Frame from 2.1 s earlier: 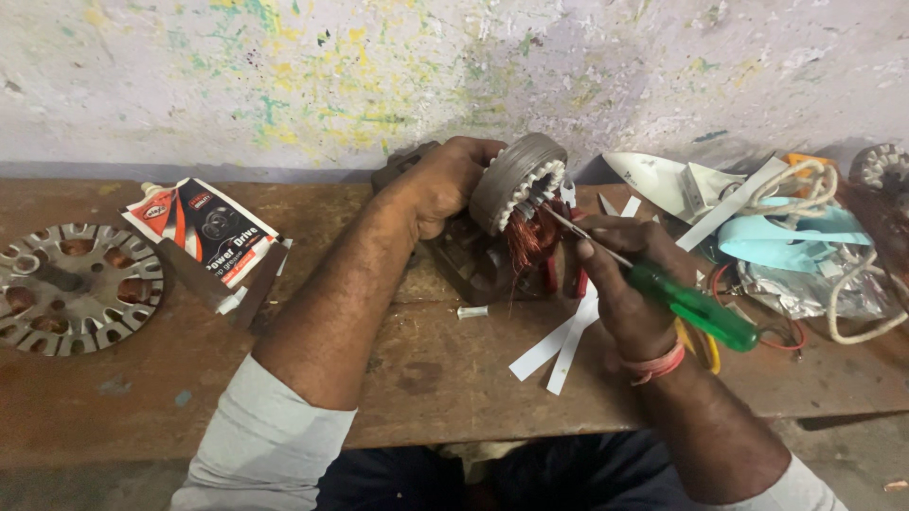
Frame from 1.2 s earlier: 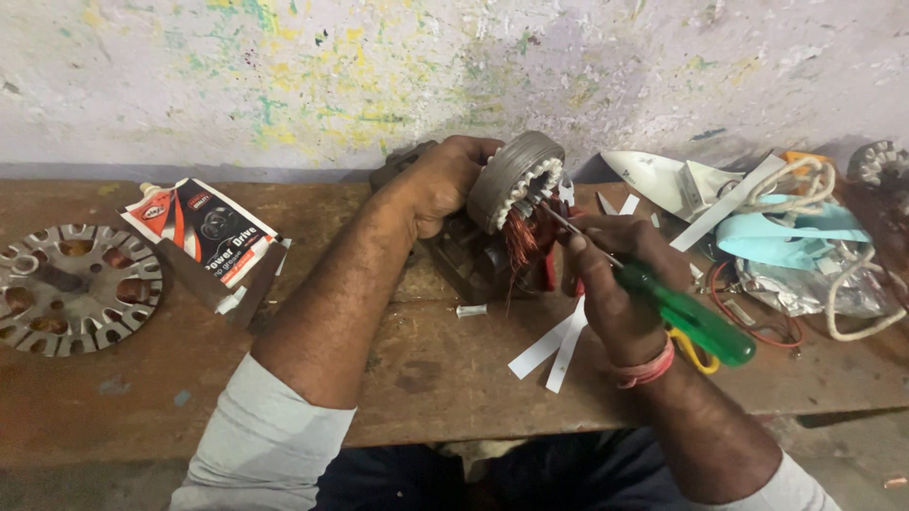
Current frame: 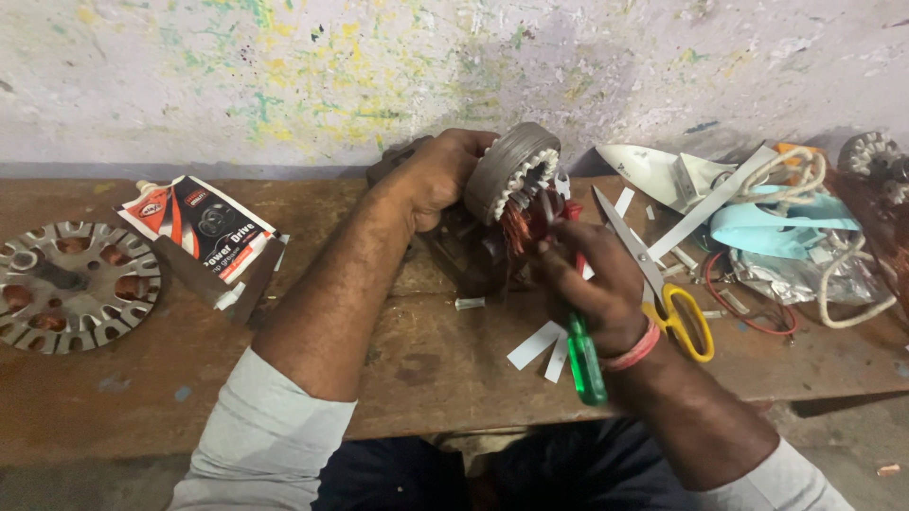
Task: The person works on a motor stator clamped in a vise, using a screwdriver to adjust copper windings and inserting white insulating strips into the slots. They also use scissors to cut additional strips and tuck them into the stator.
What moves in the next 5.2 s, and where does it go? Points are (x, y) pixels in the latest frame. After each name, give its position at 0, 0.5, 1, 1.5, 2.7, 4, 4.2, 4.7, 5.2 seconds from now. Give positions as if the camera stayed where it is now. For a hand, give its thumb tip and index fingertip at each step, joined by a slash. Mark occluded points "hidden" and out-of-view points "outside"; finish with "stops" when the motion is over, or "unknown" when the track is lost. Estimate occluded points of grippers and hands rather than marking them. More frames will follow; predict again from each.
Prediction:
green-handled screwdriver: (574, 321) (633, 292) (637, 284) (631, 289) (572, 317) (583, 320) (575, 320) (613, 300) (602, 300)
right hand: (540, 261)/(539, 245) (569, 251)/(576, 235) (571, 242)/(581, 229) (567, 248)/(572, 238) (547, 266)/(542, 245) (551, 262)/(544, 247) (548, 274)/(541, 244) (561, 245)/(561, 236) (556, 253)/(556, 239)

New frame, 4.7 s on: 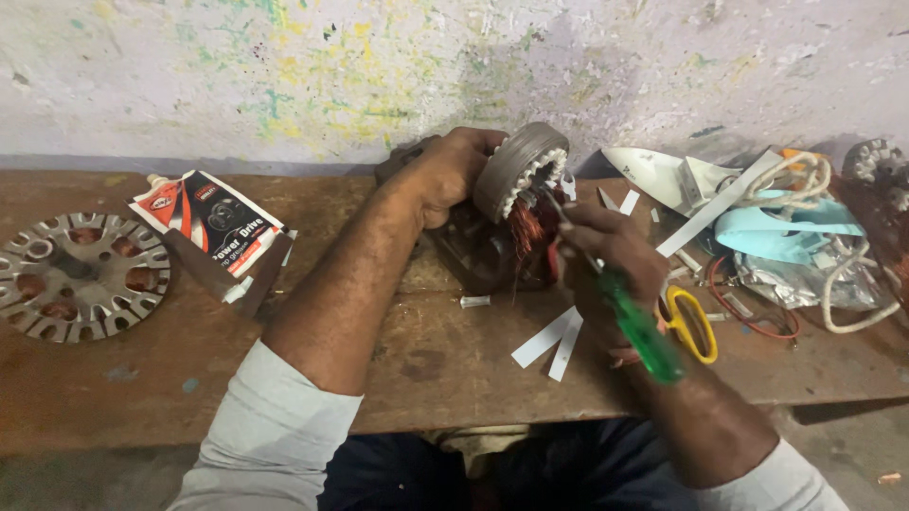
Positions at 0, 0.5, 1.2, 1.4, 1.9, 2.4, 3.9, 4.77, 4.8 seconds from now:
green-handled screwdriver: (616, 294) (606, 294) (628, 288) (629, 284) (632, 281) (638, 276) (636, 274) (651, 259) (651, 265)
left hand: (506, 172)/(529, 161) (508, 169)/(530, 155) (507, 161)/(514, 157) (509, 159)/(511, 159) (502, 157)/(506, 153) (489, 132)/(500, 152) (499, 168)/(518, 155) (494, 159)/(511, 143) (494, 160)/(512, 144)
right hand: (566, 240)/(566, 231) (561, 248)/(561, 234) (570, 240)/(573, 233) (568, 238)/(571, 229) (573, 235)/(577, 222) (576, 235)/(581, 218) (576, 234)/(583, 221) (644, 264)/(657, 241) (644, 267)/(655, 247)

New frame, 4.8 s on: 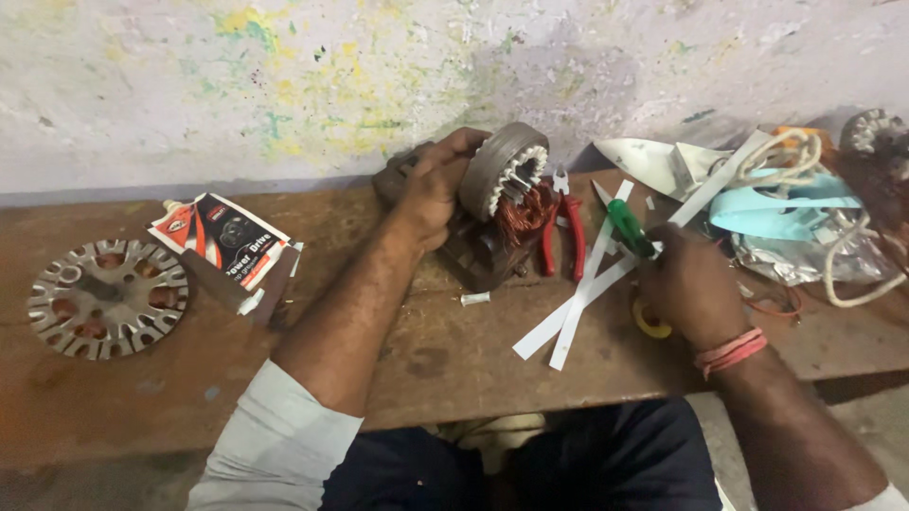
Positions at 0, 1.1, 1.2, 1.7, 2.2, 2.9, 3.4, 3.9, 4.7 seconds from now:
green-handled screwdriver: (648, 251) (613, 268) stops
small white insulating strip: hidden (594, 181) (602, 180) (575, 164) (523, 186) (520, 191) (541, 189) (564, 187) (554, 182)
left hand: (483, 160)/(499, 144) (476, 163)/(494, 147) (477, 163)/(493, 148) (491, 181)/(519, 150) (489, 188)/(513, 162) (506, 188)/(518, 159) (503, 173)/(518, 144) (493, 160)/(505, 140) (496, 176)/(517, 159)
right hand: (642, 254)/(652, 233) (594, 187)/(603, 181) (614, 189)/(620, 186) (592, 174)/(582, 170) (571, 240)/(530, 191) (538, 247)/(528, 203) (556, 240)/(538, 201) (591, 205)/(582, 185) (568, 184)/(564, 170)

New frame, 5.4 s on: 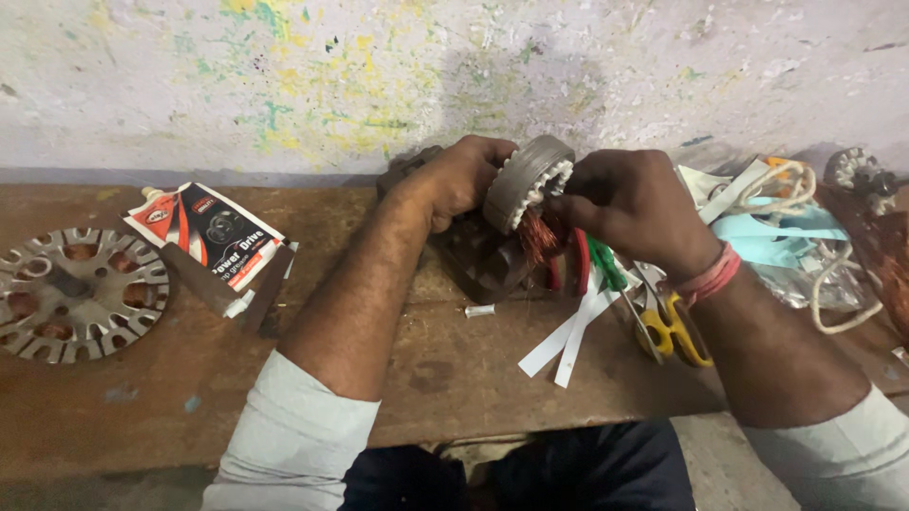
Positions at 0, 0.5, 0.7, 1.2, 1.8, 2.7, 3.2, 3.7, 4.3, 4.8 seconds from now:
small white insulating strip: hidden hidden hidden (578, 194) (574, 216) (565, 207) stops
right hand: (560, 205)/(574, 194) (564, 209)/(573, 195) (555, 207)/(564, 193) (589, 196)/(587, 185) (585, 228)/(588, 223) (568, 211)/(576, 227) (558, 213)/(567, 227) stops

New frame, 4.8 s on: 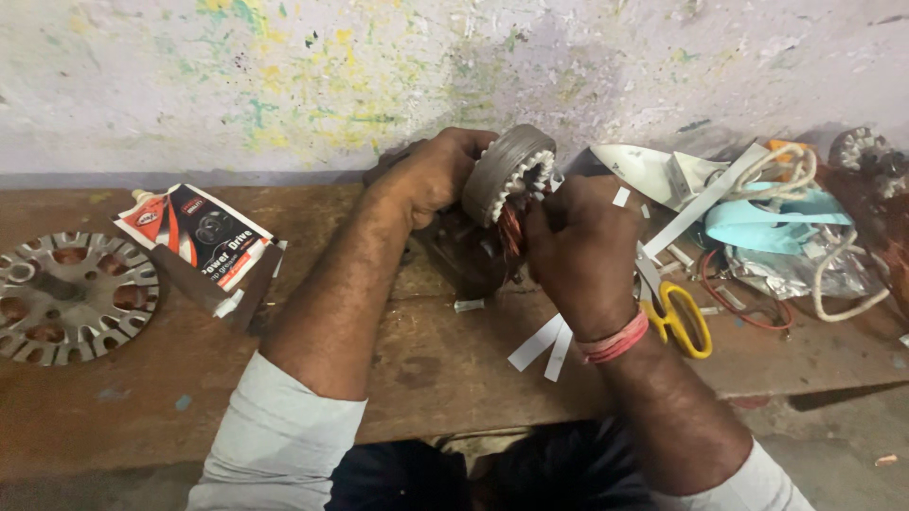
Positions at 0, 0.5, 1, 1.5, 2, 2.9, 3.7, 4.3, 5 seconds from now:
right hand: (535, 203)/(548, 213) (528, 204)/(538, 214) (535, 205)/(552, 218) (527, 199)/(543, 210) (539, 203)/(545, 215) (535, 195)/(548, 199) (583, 214)/(571, 191) (569, 279)/(543, 199) (502, 286)/(532, 205)

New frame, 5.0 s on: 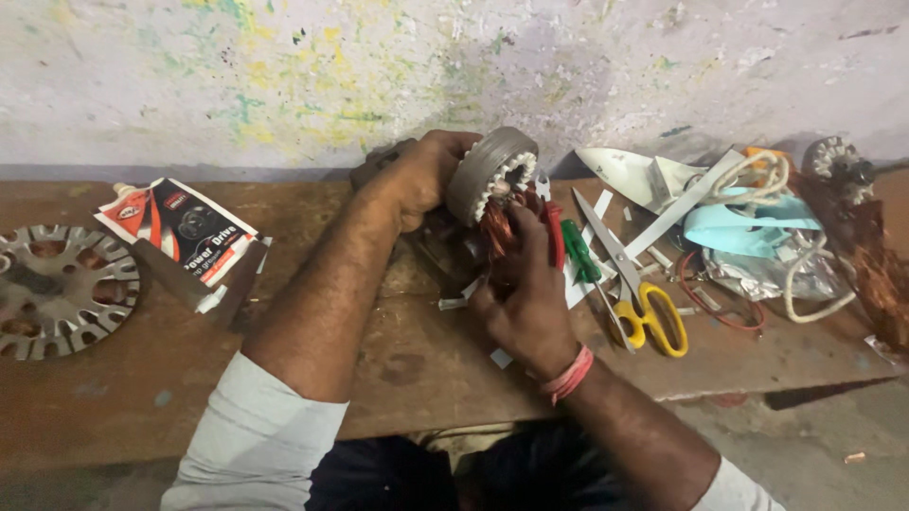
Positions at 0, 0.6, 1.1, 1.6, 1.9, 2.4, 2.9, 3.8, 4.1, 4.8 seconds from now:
small white insulating strip: hidden (549, 216) (521, 210) (517, 203) (519, 200) (518, 199) (518, 198) (562, 203) (576, 205) hidden
right hand: (487, 285)/(517, 206) (567, 243)/(561, 226) (549, 247)/(528, 227) (552, 243)/(521, 211) (552, 231)/(523, 207) (552, 240)/(527, 214) (545, 240)/(527, 213) (556, 233)/(538, 211) (593, 209)/(583, 191) (526, 203)/(534, 176)

